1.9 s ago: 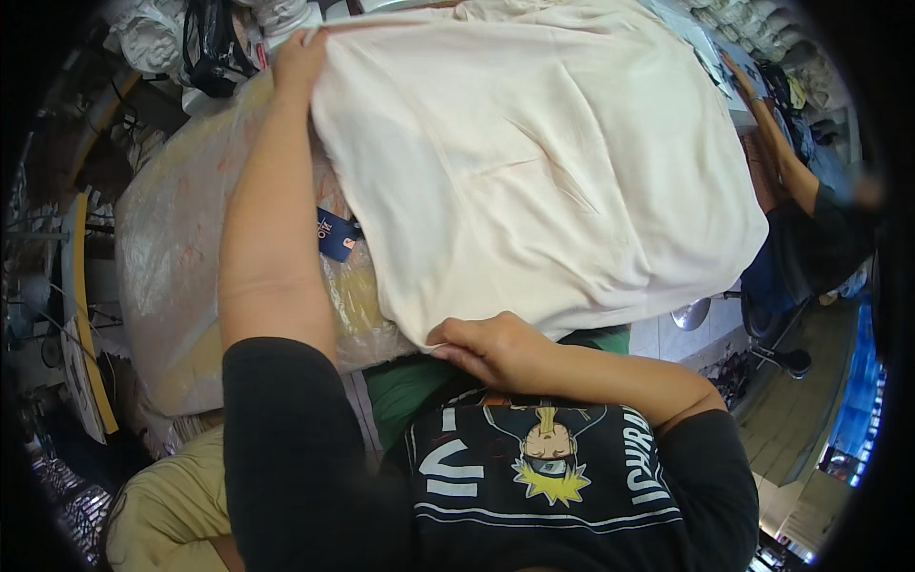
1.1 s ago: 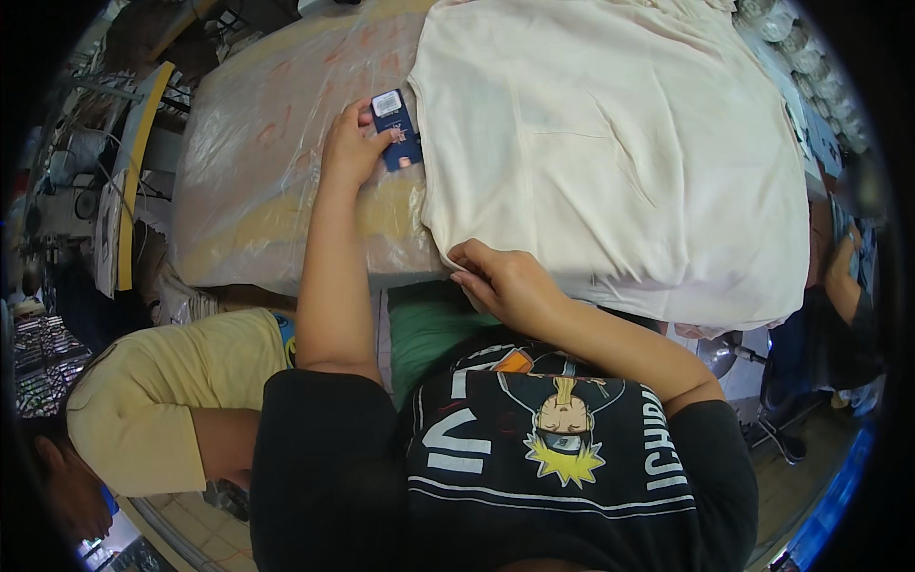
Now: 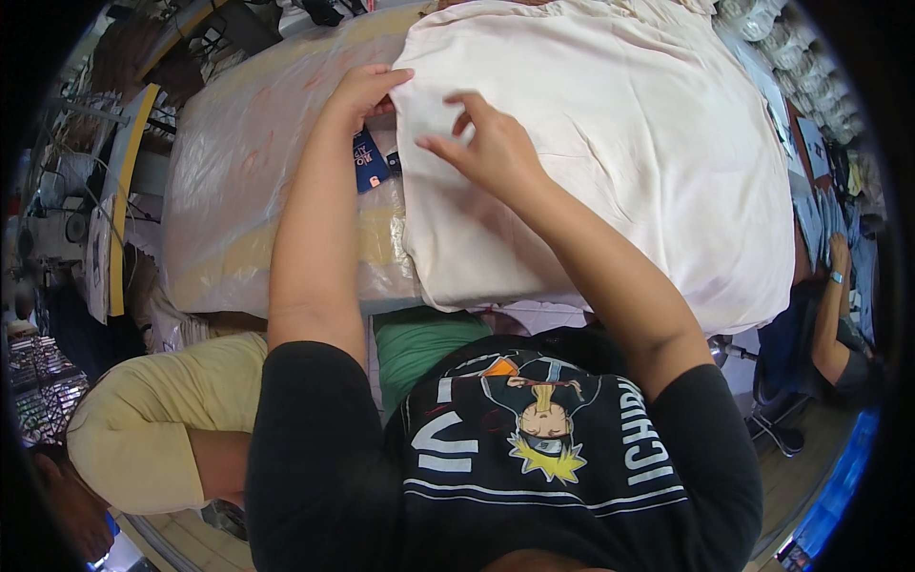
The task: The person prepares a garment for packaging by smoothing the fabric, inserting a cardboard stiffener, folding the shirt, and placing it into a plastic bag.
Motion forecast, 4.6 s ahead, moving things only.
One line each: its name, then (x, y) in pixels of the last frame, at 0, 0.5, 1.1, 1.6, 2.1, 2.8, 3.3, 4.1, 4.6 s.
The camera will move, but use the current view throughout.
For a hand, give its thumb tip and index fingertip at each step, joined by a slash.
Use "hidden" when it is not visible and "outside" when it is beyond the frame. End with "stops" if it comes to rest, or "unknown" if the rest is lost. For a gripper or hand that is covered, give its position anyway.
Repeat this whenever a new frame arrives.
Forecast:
cream shirt: (593, 154) (603, 145) (607, 149) (608, 150) (583, 162) (587, 183) (589, 195) (592, 176) (581, 184)
navy and white hang tag: (367, 160) (367, 160) (437, 159) (401, 171) (354, 176) stops
left hand: (413, 69)/(408, 77) (480, 100)/(493, 75) (485, 131)/(492, 127) (457, 136)/(469, 152) (412, 218)/(394, 225) (430, 222)/(413, 222) (457, 244)/(462, 210) (475, 154)/(476, 115) (432, 207)/(431, 220)
right hand: (429, 144)/(454, 108) (473, 58)/(475, 54) (465, 53)/(468, 46) (447, 55)/(454, 53) (497, 196)/(495, 172) (429, 270)/(457, 250) (475, 238)/(491, 259) (453, 253)/(469, 256) (444, 250)/(448, 240)

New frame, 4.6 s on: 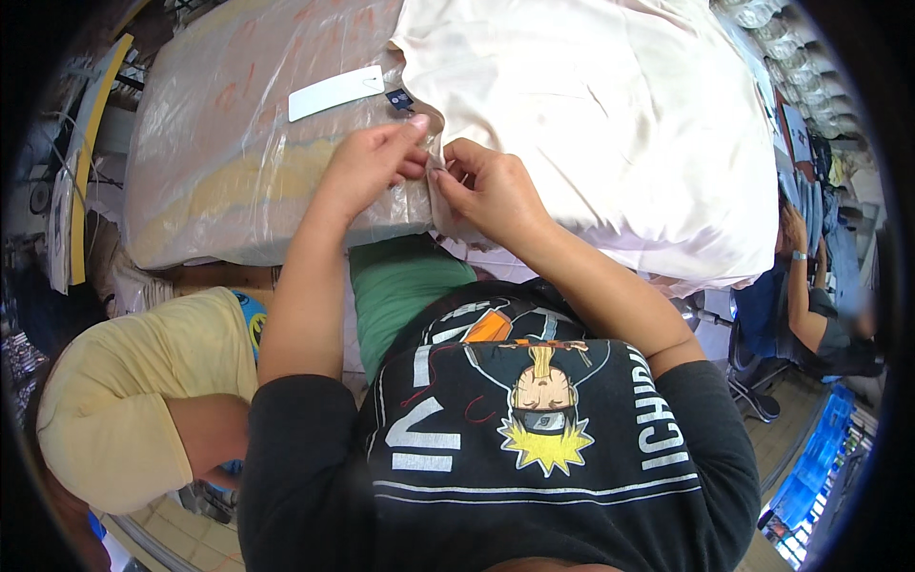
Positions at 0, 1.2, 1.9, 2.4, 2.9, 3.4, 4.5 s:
cream shirt: (589, 114) (585, 124) (608, 124) (599, 124) (598, 124) (602, 120) (596, 114)
left hand: (431, 128)/(425, 146) (426, 153)/(417, 152) (409, 98)/(439, 64) (440, 133)/(463, 133) (473, 114)/(476, 116) (500, 87)/(509, 97) (340, 115)/(335, 91)
right hand: (441, 174)/(445, 166) (429, 228)/(440, 227) (444, 235)/(452, 233) (444, 236)/(455, 232) (439, 256)/(449, 253) (433, 247)/(442, 241) (423, 246)/(430, 241)

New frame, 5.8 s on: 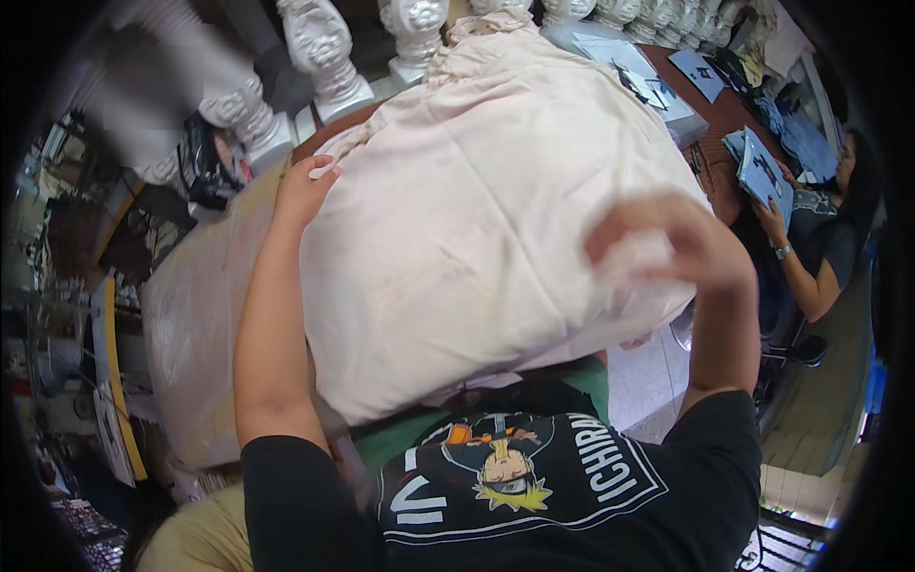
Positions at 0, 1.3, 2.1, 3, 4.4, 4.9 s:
cream shirt: (493, 229) (473, 233) (470, 236) (501, 243) (489, 219) (483, 220)
left hand: (341, 168)/(333, 161) (267, 147)/(272, 153) (256, 185)/(248, 179) (327, 385)/(316, 383) (284, 260)/(273, 253) (263, 266)/(260, 270)
right hand: (643, 277)/(616, 262) (550, 75)/(562, 85) (586, 44)/(586, 36) (709, 272)/(709, 266) (702, 216)/(702, 209) (670, 174)/(671, 172)

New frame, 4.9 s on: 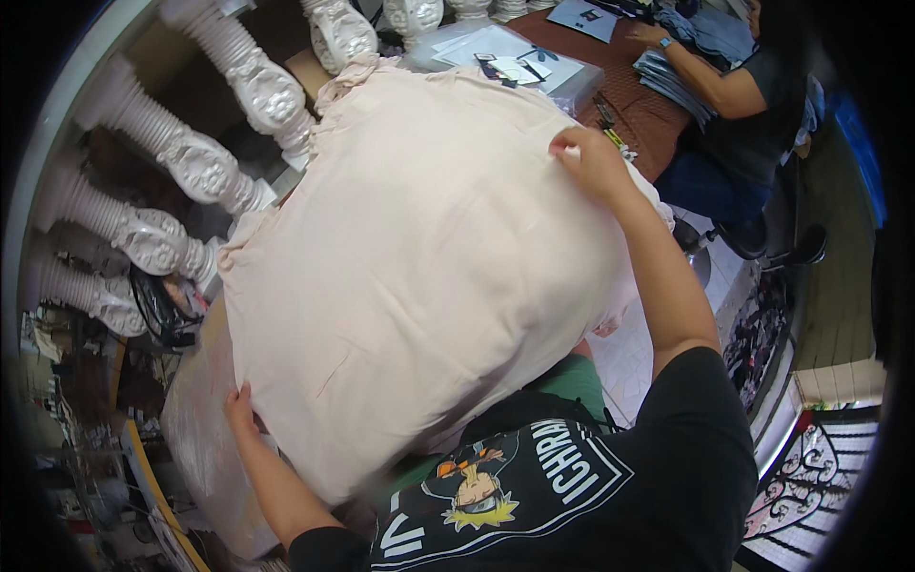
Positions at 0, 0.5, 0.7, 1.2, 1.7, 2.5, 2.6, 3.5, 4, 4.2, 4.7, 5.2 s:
white cardboard sheet: (529, 74) (529, 74) (549, 69) (564, 76) (579, 67) (388, 320) (389, 321) (325, 389) stops
clear plastic bag: (538, 79) (552, 76) (555, 77) (571, 82) (592, 73) (388, 331) (392, 336) (350, 387) (340, 389) stops
left hand: (245, 380)/(246, 383) (238, 390)/(245, 395) (237, 389)/(243, 394) (235, 390)/(238, 397) (237, 389)/(242, 393) (335, 350)/(352, 334) (336, 362)/(347, 347) (396, 363)/(366, 338) (428, 374)/(397, 349) (423, 378)/(403, 352) stops
right hand: (559, 151)/(561, 148) (560, 86)/(576, 97) (559, 87)/(570, 99) (589, 81)/(598, 90) (622, 73)/(620, 77) (418, 415)/(403, 393) (413, 418)/(400, 394) (435, 334)/(435, 328) (422, 349)/(428, 345) (433, 338)/(435, 329) (431, 386)/(439, 349) (431, 383)/(443, 371)

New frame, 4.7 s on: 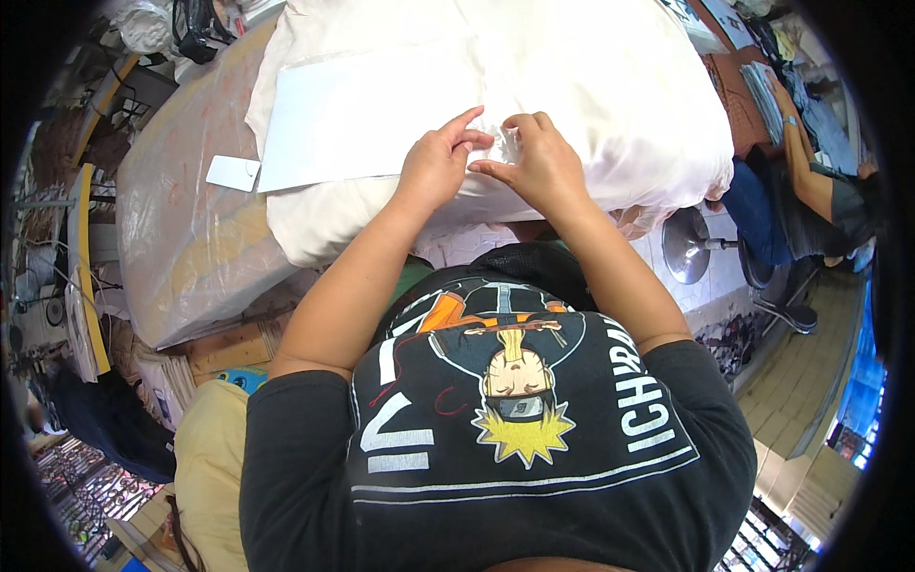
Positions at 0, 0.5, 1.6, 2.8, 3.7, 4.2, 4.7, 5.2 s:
white cardboard sheet: (357, 119) (358, 117) (350, 117) (357, 119) (372, 125) (424, 81) (478, 13) outside
clear plastic bag: (389, 119) (389, 118) (376, 115) (400, 115) (378, 124) (403, 91) hidden (171, 19)
left hand: (470, 145)/(482, 115) (470, 152)/(468, 118) (465, 124)/(443, 87) (464, 85)/(439, 57) (495, 88)/(482, 68) (282, 98)/(288, 92) unknown
right hand: (485, 162)/(512, 130) (487, 158)/(504, 154) (484, 121)/(497, 114) (567, 53)/(570, 64) (466, 84)/(458, 84) (535, 58)/(529, 54) (596, 32)/(589, 24) (584, 15)/(583, 11)

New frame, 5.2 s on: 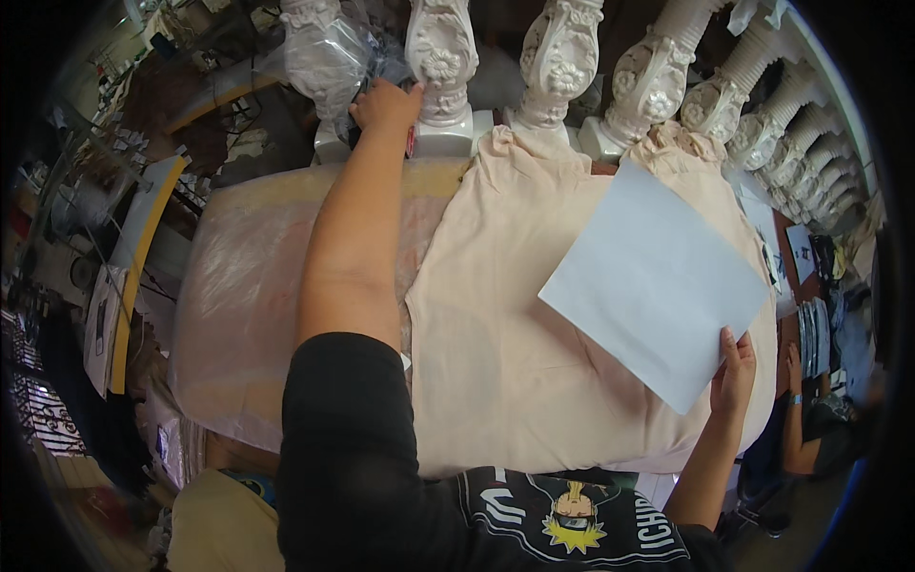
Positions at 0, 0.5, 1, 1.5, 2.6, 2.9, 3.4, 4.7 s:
white cardboard sheet: (658, 283) (643, 274) (664, 297) (664, 328) (665, 323) (698, 304) (766, 303) (744, 308)
clear plastic bag: (340, 69) (347, 65) (349, 68) (351, 72) (294, 97) (332, 81) (328, 82) (338, 76)
left hand: (414, 85)/(386, 90) (402, 94)/(373, 98) (391, 107)/(375, 88) (373, 126)/(358, 79) (342, 84)/(336, 88) (384, 82)/(356, 96) (371, 96)/(348, 103) (381, 96)/(351, 104)
right hand: (726, 331)/(723, 315) (716, 321)/(711, 307) (731, 330)/(724, 317) (708, 356)/(701, 343) (708, 350)/(703, 333) (742, 347)/(738, 336) (783, 360)/(782, 351) (769, 358)/(766, 349)

